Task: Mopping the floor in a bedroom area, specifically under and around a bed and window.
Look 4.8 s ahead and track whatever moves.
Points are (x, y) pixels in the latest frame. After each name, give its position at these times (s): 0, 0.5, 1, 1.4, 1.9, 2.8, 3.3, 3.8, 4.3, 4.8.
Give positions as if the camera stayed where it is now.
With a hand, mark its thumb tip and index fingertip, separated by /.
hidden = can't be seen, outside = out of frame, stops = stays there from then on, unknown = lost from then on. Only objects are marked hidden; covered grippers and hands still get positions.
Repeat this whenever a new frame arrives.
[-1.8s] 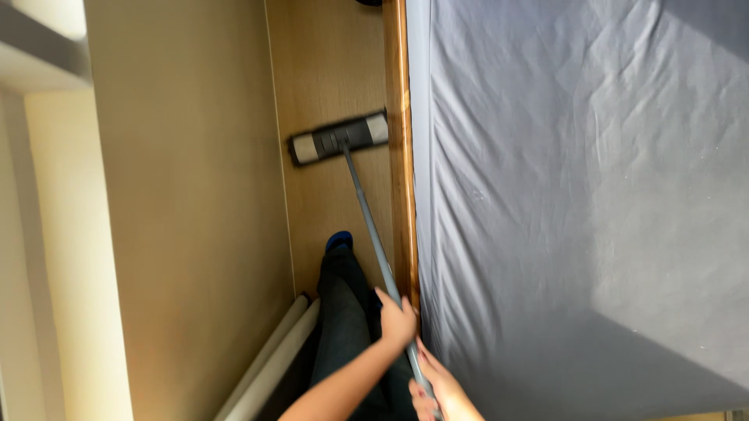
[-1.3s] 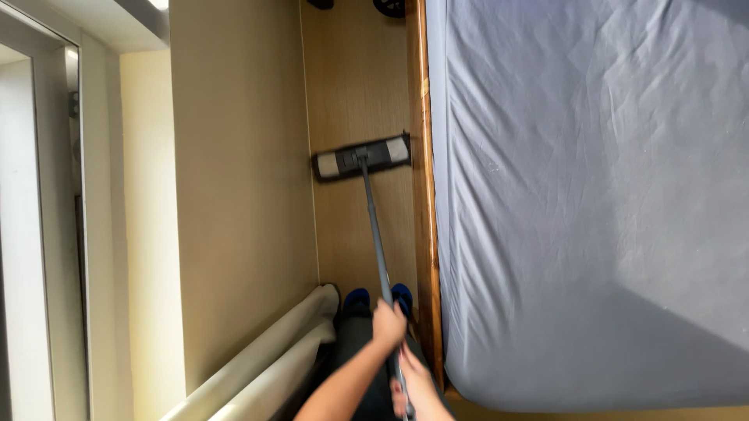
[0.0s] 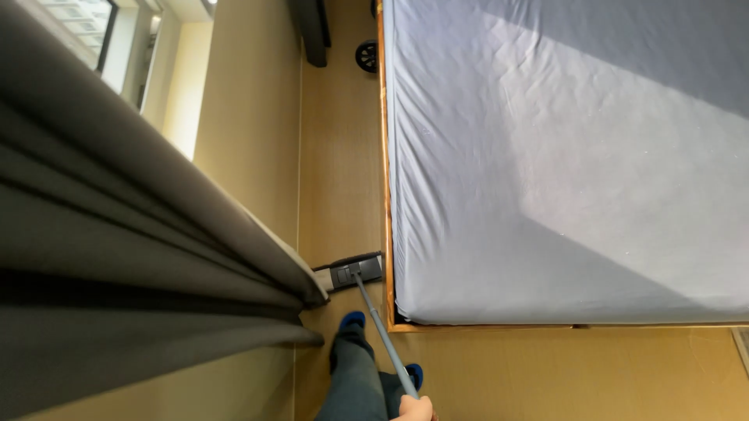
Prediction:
flat mop with gray handle: (385, 334) (395, 329) (410, 340) (432, 381) outside (584, 385) (584, 411) outside (702, 412) outside
left hand: (422, 397)/(414, 398) (435, 364)/(404, 352) (456, 355)/(418, 355) (469, 378)/(450, 384) (421, 413)/(416, 417) (607, 387)/(612, 387) (599, 380)/(563, 397) outside (715, 400)/(711, 397) outside

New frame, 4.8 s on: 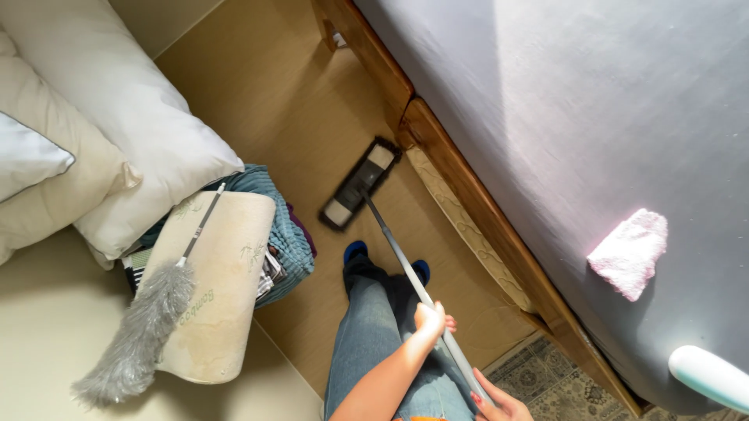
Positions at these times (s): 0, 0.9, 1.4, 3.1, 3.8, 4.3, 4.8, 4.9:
flat mop with gray handle: (412, 276) (342, 168) (319, 117) (430, 293) (367, 257) (432, 340) (380, 337) (365, 337)
left hand: (436, 299)/(436, 307) (371, 199)/(366, 208) (343, 156)/(342, 162) (464, 333)/(458, 337) (389, 280)/(383, 280) (457, 392)/(437, 373) (403, 368)/(405, 366) (392, 355)/(393, 354)
right hand: (477, 397)/(476, 373) (380, 275)/(382, 263) (336, 208)/(340, 197) outside (415, 353)/(408, 345) unknown

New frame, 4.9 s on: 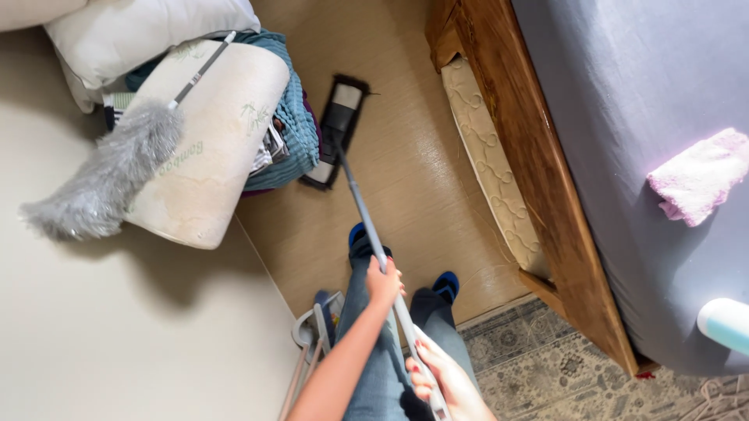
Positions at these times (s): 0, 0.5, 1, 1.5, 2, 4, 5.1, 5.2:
flat mop with gray handle: (370, 229) (487, 297) (411, 311) (338, 329) (511, 320) (597, 353) outside outside
left hand: (394, 260)/(394, 260) (515, 326)/(491, 316) (447, 330)/(444, 330) (374, 327)/(371, 331) (552, 351)/(545, 353) (624, 374)/(621, 378) outside outside
right hand: (424, 347)/(412, 329) (562, 420)/(542, 394) outside/(484, 409) outside/(407, 404) outside outside outside outside

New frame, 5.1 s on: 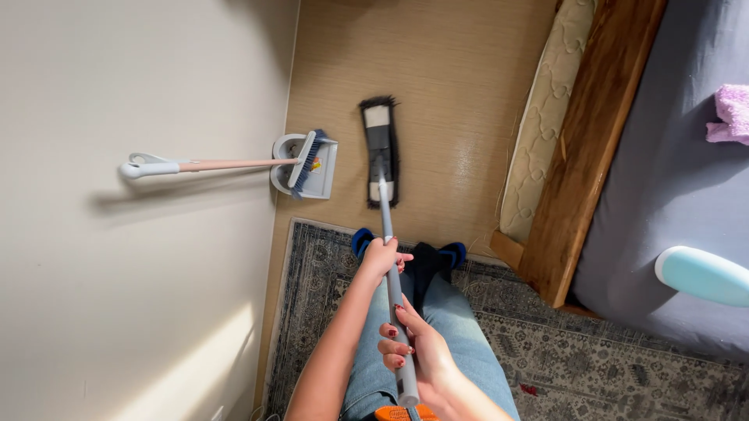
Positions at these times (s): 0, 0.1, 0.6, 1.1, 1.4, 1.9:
flat mop with gray handle: (387, 226) (370, 229) (445, 261) (458, 287) (388, 263) (350, 224)
left hand: (395, 236)/(399, 247) (384, 241)/(388, 253) (463, 291)/(459, 295) (470, 318)/(464, 316) (406, 285)/(404, 289) (378, 227)/(377, 238)
right hand: (401, 310)/(394, 288) (394, 312)/(385, 293) (508, 385)/(502, 398) (466, 410)/(458, 381) (393, 373)/(391, 349) (340, 330)/(341, 297)

